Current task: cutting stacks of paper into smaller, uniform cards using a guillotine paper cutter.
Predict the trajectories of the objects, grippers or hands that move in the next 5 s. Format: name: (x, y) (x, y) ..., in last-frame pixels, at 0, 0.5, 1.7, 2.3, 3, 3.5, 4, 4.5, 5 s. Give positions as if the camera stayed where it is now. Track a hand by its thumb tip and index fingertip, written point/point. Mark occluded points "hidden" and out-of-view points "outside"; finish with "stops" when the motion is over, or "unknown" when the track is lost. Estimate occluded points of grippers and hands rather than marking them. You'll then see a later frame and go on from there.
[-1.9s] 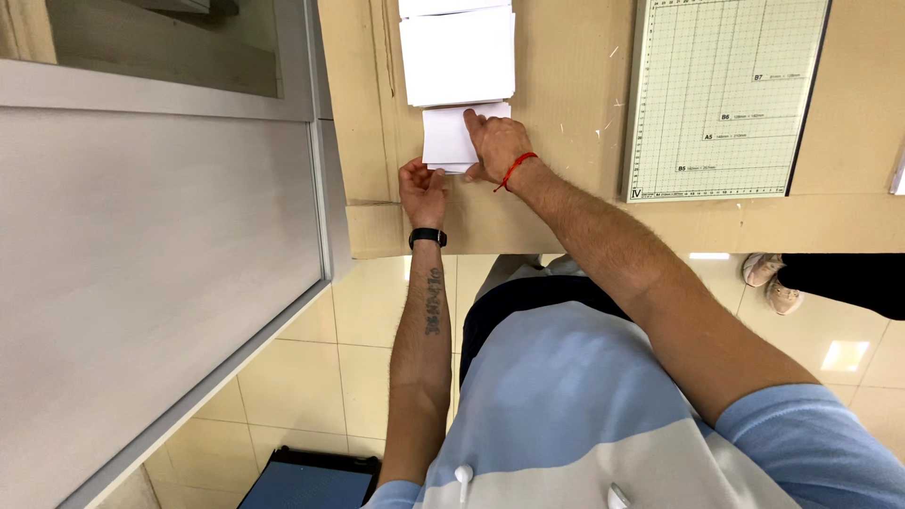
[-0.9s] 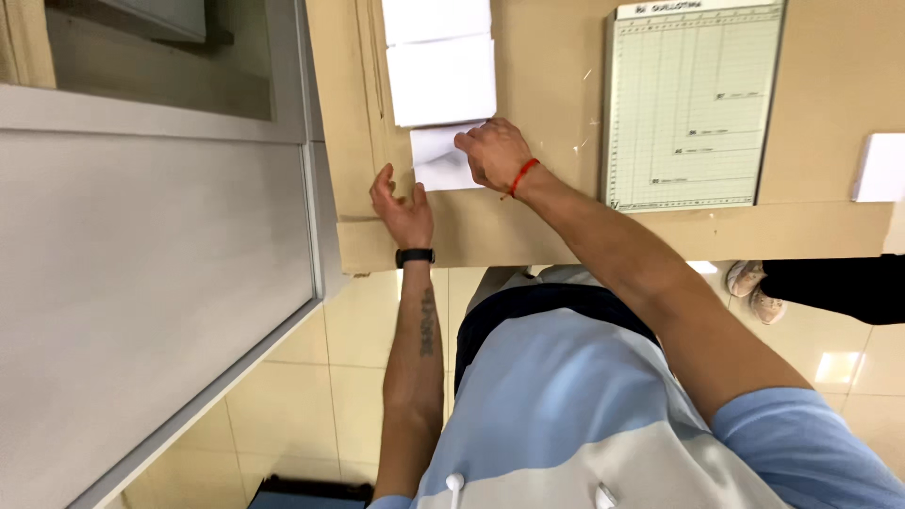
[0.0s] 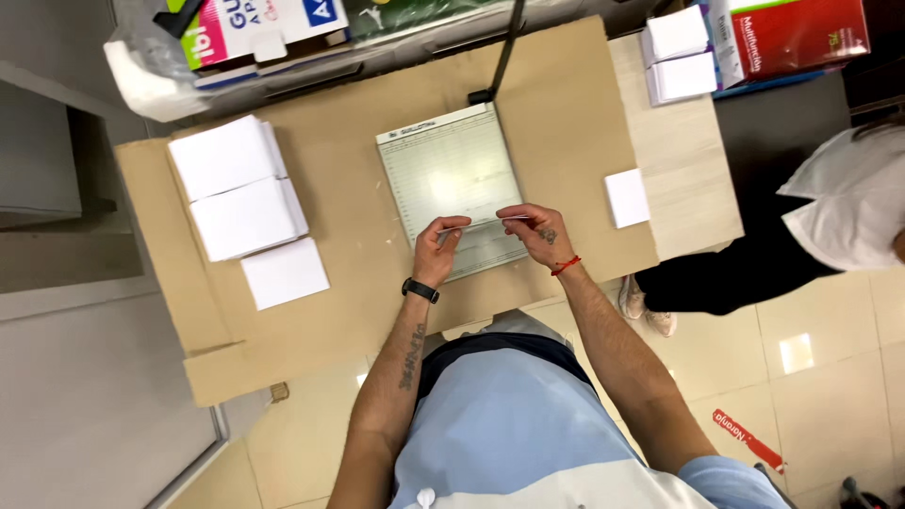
small stack of white paper: (481, 223) (496, 206) (514, 201) (513, 217) (512, 209) (483, 223) (506, 208) (500, 204) (499, 195)
left hand: (459, 228)/(468, 219) (478, 214)/(486, 203) (441, 201)/(464, 219) (494, 212)/(490, 205) (493, 205)/(487, 197) (448, 227)/(444, 225) (483, 218)/(482, 208) (479, 211)/(460, 191) (493, 221)/(494, 222)
right hand: (503, 222)/(499, 209) (515, 200)/(507, 192) (539, 198)/(531, 192) (557, 214)/(532, 213) (531, 198)/(534, 202) (499, 203)/(491, 196) (520, 203)/(519, 195) (512, 202)/(512, 191) (510, 209)/(513, 200)

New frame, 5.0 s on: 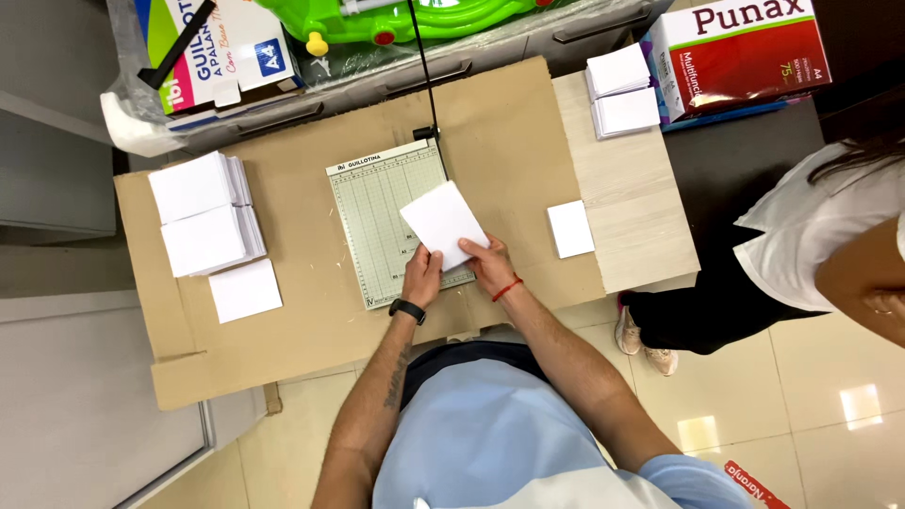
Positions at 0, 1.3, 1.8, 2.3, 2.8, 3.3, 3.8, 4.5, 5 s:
small stack of white paper: (444, 223) (451, 184) (453, 177) (448, 177) (449, 177) (451, 177) (456, 178) stops
black guillotine blade lever: (421, 54) (421, 54) (421, 54) (421, 54) (421, 54) (421, 54) (421, 54) (425, 2) (449, 190)
left hand: (436, 248)/(441, 249) (438, 201)/(435, 173) (440, 198)/(440, 172) (435, 198)/(435, 174) (436, 196)/(435, 172) (439, 193)/(439, 171) (445, 196)/(443, 174) (449, 185)/(452, 159) (444, 191)/(445, 165)
right hand: (453, 237)/(461, 229) (473, 177)/(474, 179) (466, 177)/(472, 175) (461, 176)/(467, 174) (461, 176)/(466, 174) (462, 177)/(468, 175) (475, 193)/(477, 197) outside (473, 282)/(485, 252)

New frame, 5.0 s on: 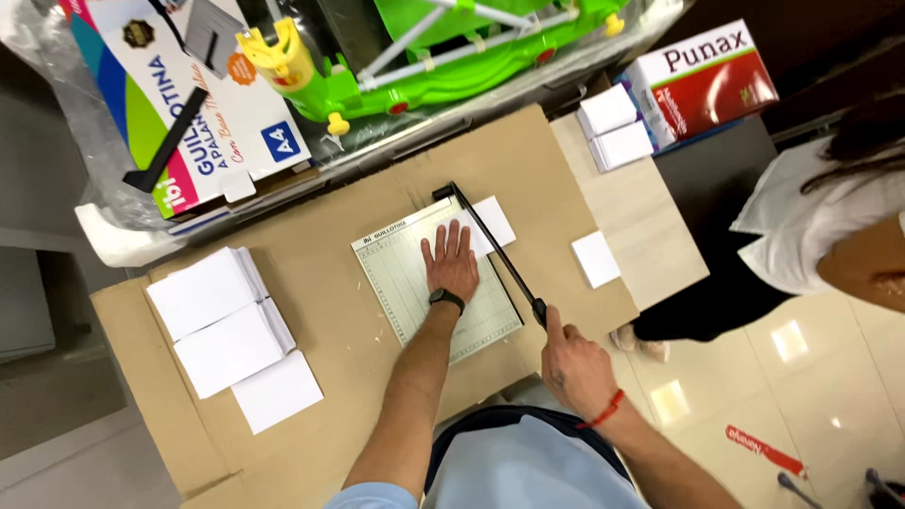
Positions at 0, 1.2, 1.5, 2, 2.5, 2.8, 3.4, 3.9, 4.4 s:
small stack of white paper: (481, 229) (475, 225) (471, 230) (489, 229) (546, 296) (582, 344) (492, 340) (454, 325) (490, 316)
black guillotine blade lever: (502, 257) (467, 80) (459, 138) stops
left hand: (472, 250)/(467, 224) (470, 246)/(462, 220) (468, 253)/(452, 229) (482, 237)/(473, 207) (539, 308)/(534, 276) (571, 352)/(568, 322) (476, 352)/(459, 322) (443, 327)/(444, 312) (472, 321)/(468, 316)
right hand: (549, 345)/(552, 312) (457, 28)/(469, 53) (483, 227)/(486, 216) (494, 245)/(503, 238) (581, 352)/(581, 358) (578, 352)/(578, 356) (508, 338)/(506, 331) (463, 319)/(455, 312) (500, 317)/(497, 311)

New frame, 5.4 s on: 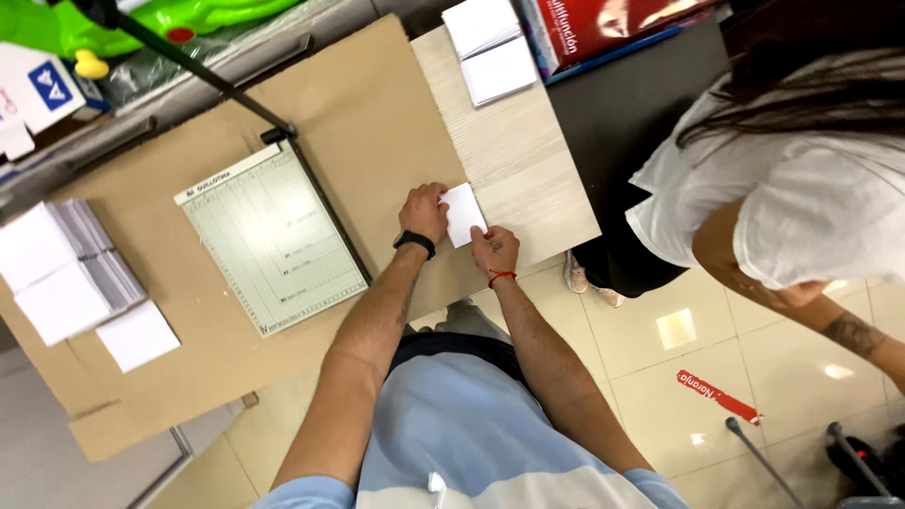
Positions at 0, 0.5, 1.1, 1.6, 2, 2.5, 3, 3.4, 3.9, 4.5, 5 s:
small stack of white paper: (137, 336) (137, 336) (137, 336) (137, 336) (137, 336) (137, 336) (158, 334) (143, 341) (130, 343) (132, 339) (57, 393)
left hand: (446, 205)/(445, 191) (448, 204)/(451, 183) (445, 260)/(443, 239) (456, 328)/(453, 314) (360, 339)/(357, 331) (243, 445)/(246, 432) (244, 486)/(254, 478) (212, 468)/(219, 457) (225, 476)/(231, 466) (216, 472)/(222, 464) (177, 438)/(182, 421)
right hand: (474, 230)/(477, 244) (472, 232)/(474, 247) (473, 283)/(473, 289) (383, 318)/(389, 319) (310, 353)/(316, 341) (209, 355)/(192, 345) (206, 345)/(184, 328) (183, 354)/(166, 334) (167, 352)/(156, 333) (171, 351)/(154, 329) (107, 369)/(105, 370)

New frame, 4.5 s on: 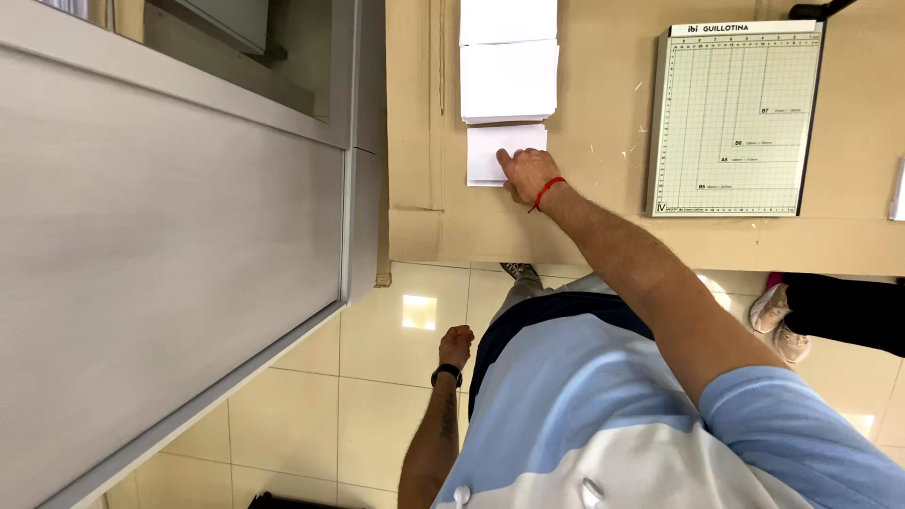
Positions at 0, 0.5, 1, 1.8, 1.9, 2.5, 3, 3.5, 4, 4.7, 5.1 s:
small stack of white paper: (506, 153) (523, 162) (730, 190) (812, 136) (834, 123) (829, 149) (860, 140) (824, 168) (873, 89) (847, 75) (855, 71)
left hand: (474, 329)/(475, 323) (505, 274)/(504, 260) (665, 196)/(659, 210) (744, 166)/(710, 145) (775, 165)/(749, 148) (766, 149)/(776, 147) (800, 164)/(786, 168) (757, 176)/(751, 185) (815, 115)/(812, 99) (799, 102)/(807, 72) (793, 103)/(798, 74)
right hand: (508, 186)/(504, 156) (546, 165)/(546, 165) (745, 190)/(753, 182) (801, 156)/(801, 153) (810, 150)/(809, 151) (824, 153)/(831, 145) (800, 167)/(801, 169) (828, 168)/(823, 173) (848, 101)/(846, 104) (827, 92)/(827, 99) (839, 81)/(838, 86)

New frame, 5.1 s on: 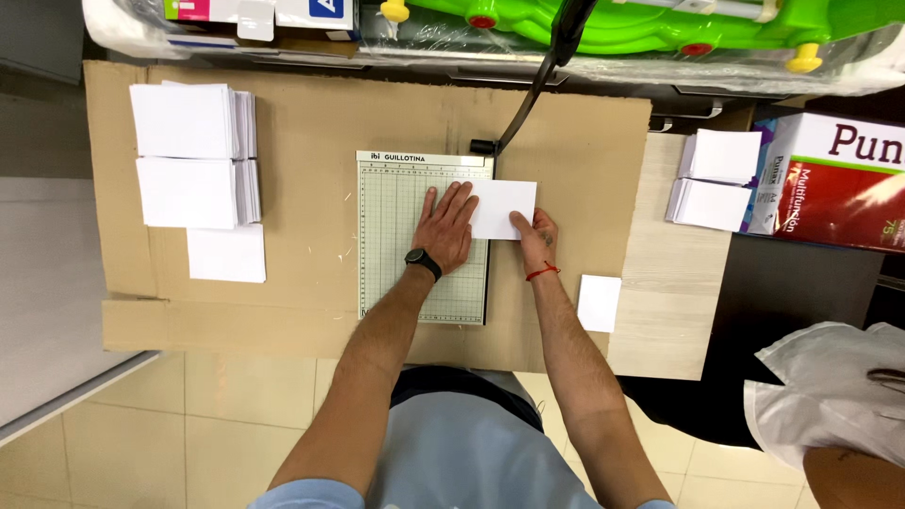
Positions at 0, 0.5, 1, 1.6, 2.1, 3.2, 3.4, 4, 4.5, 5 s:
small stack of white paper: (495, 209) (493, 207) (492, 210) (497, 213) (489, 208) (496, 226) (498, 229) (501, 227) (517, 263) (536, 374)
black guillotine blade lever: (547, 68) (547, 68) (547, 68) (547, 68) (514, 251) (533, 115) (524, 110) stops
left hand: (471, 223)/(479, 196) (468, 224)/(475, 197) (474, 225)/(477, 197) (481, 229)/(488, 199) (472, 227)/(477, 196) (476, 237)/(482, 204) (478, 239)/(482, 205) (485, 251)/(490, 213) (499, 275)/(519, 241) (511, 374)/(539, 358)
right hand: (507, 207)/(512, 210) (506, 207)/(509, 209) (508, 233)/(507, 241) (568, 79)/(611, 53) (492, 337)/(506, 339) (554, 45)/(574, 76) (550, 92)/(582, 59) (509, 236)/(507, 241) (519, 362)/(515, 360) (528, 387)/(528, 388)

